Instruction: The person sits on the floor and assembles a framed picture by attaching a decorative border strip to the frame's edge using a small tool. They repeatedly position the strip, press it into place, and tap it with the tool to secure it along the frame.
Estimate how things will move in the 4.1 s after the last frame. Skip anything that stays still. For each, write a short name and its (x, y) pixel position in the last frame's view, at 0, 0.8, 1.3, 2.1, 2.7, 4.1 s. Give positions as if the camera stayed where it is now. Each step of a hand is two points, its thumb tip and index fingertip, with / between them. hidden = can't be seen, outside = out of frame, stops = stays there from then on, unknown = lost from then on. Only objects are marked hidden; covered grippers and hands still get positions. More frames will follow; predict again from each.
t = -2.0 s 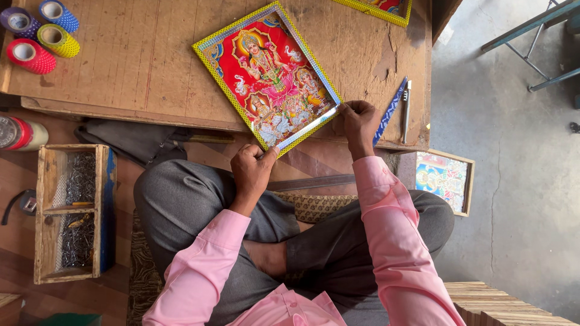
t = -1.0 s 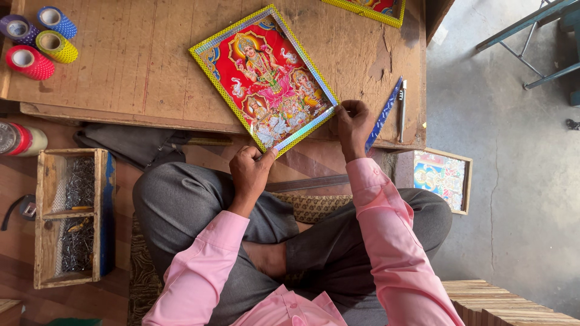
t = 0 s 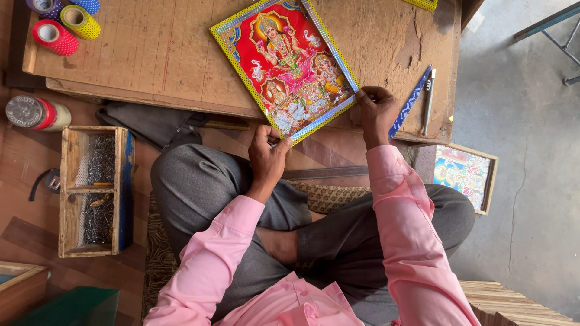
long blue patterned blade: (411, 101) (411, 101) (403, 105) (295, 107) (281, 117) (285, 116)
small roll of shiny silver border tape: (274, 142) (275, 135) (276, 131) hidden hidden (264, 132)
left hand: (289, 138)/(278, 136) (290, 132)/(280, 127) (292, 127)/(280, 123) (284, 133)/(279, 125) (284, 136)/(279, 126) (264, 119)/(264, 125)
right hand: (358, 92)/(362, 91) (295, 131)/(330, 111) (389, 115)/(404, 116) (314, 137)/(313, 123) (300, 143)/(297, 130) (301, 141)/(299, 127)

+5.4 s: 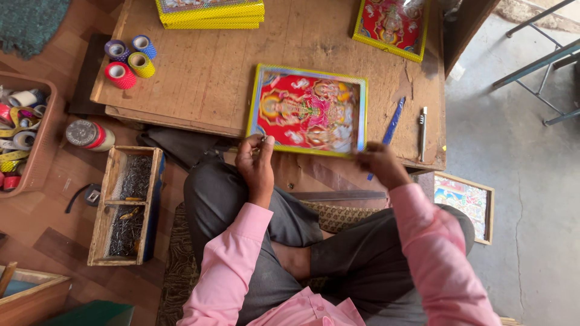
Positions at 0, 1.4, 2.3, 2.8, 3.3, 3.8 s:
small roll of shiny silver border tape: (257, 148) (310, 171) (279, 166) (269, 166) stops
left hand: (269, 139)/(264, 139) (316, 179)/(308, 176) (294, 161)/(283, 165) (286, 160)/(271, 172) stops
right hand: (355, 150)/(357, 154) (323, 168)/(316, 167) (359, 130)/(359, 130) (375, 122)/(376, 124) stops

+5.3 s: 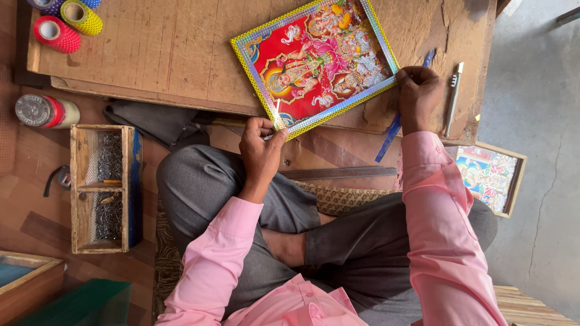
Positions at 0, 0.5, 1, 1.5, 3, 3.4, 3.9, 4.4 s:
long blue patterned blade: (395, 125) (395, 125) (395, 125) (395, 125) (278, 124) (268, 120) (271, 121) (351, 112)
left hand: (285, 129)/(271, 125) (286, 130)/(271, 125) (288, 130)/(271, 119) (292, 123)/(277, 114) (292, 117)/(286, 108) (291, 117)/(288, 110) (291, 118)/(289, 110) (290, 116)/(288, 124)
right hand: (401, 72)/(403, 70) (402, 73)/(403, 71) (397, 71)/(406, 74) (300, 120)/(343, 98) (309, 128)/(308, 117) (306, 129)/(305, 116) (306, 130)/(305, 117) (361, 109)/(360, 100)

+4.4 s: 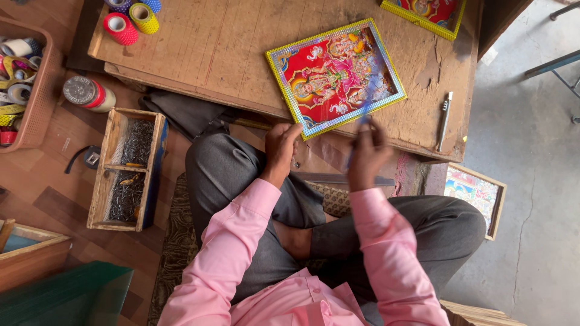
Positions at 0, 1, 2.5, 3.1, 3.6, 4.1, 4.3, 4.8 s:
yellow-framed deity picture: (336, 79) (344, 79) outside outside outside outside hidden hidden
yellow-framed deity picture: (426, 7) (426, 7) (426, 7) outside (394, 15) (310, 78) stops
long blue patterned blade: (366, 113) (419, 110) stops
small roll of shiny silver border tape: hidden hidden (282, 134) hidden hidden (308, 168) (307, 154) (318, 162)
left hand: (299, 128)/(297, 136) (292, 125)/(285, 128) (283, 111)/(288, 116) outside/(394, 15) (368, 36)/(367, 35) (307, 155)/(302, 133) (316, 156)/(299, 124) (331, 170)/(318, 131)
right hand: (364, 127)/(363, 120) (413, 100)/(403, 96) (357, 31)/(361, 26) (442, 35)/(448, 35) (431, 69)/(434, 64) (363, 111)/(367, 101) (356, 144)/(352, 137) (335, 158)/(326, 153)

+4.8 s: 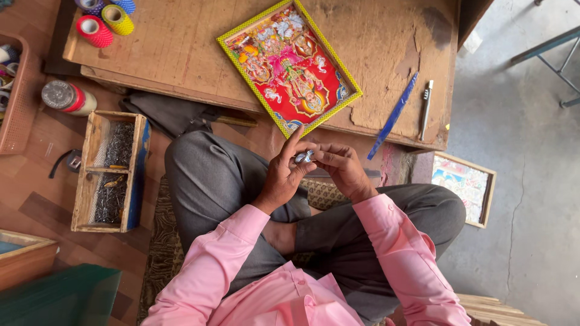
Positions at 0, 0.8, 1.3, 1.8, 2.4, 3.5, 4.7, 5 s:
small roll of shiny silver border tape: (304, 157) (306, 146) (278, 148) (276, 152) (275, 151) (276, 150) (280, 141) (279, 136)
left hand: (315, 164)/(301, 126) (310, 150)/(302, 156) (294, 141)/(277, 160) (292, 144)/(281, 147) (291, 144)/(282, 148) (291, 145)/(284, 146) (294, 136)/(280, 130) (295, 133)/(279, 127)
right hand: (321, 152)/(312, 148) (317, 141)/(316, 145) (362, 99)/(362, 100) (360, 100)/(360, 103) (361, 101)/(361, 103) (359, 98)/(363, 97) (322, 130)/(349, 111) (387, 126)/(399, 128)

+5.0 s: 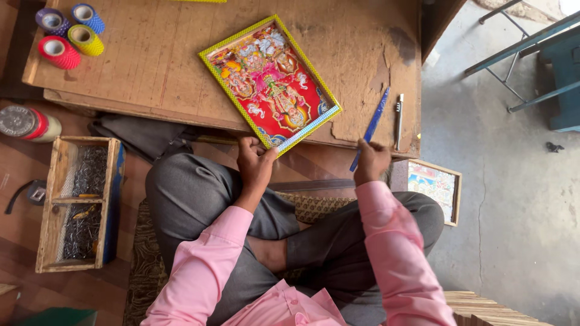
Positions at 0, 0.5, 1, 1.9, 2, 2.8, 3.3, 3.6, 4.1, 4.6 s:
yellow-framed deity picture: (271, 86) (273, 85) (274, 84) (273, 85) (273, 84) (273, 84) (276, 86) (286, 86) (288, 94) (289, 94)
long blue patterned blade: (371, 129) (359, 108) (268, 128) (264, 134) (264, 133) (376, 127) (379, 124) stops
small roll of shiny silver border tape: (260, 150) (256, 149) (260, 154) (267, 164) (263, 158) (225, 118) (245, 136) (257, 147) (276, 164) (286, 171)
left hand: (275, 147)/(259, 142) (273, 145)/(258, 139) (270, 148)/(262, 141) (268, 146)/(261, 143) (261, 144)/(259, 141) (216, 88)/(218, 95) (216, 43)/(218, 57) (232, 115)/(234, 123) (282, 168)/(267, 138) (299, 178)/(282, 140)
right hand: (363, 136)/(373, 137) (357, 133)/(356, 132) (289, 162)/(289, 153) (286, 164)/(288, 155) (286, 166)/(287, 156) (358, 142)/(383, 141) (276, 148)/(273, 150) (343, 117)/(342, 116) (328, 138)/(324, 134) (303, 166)/(297, 161)

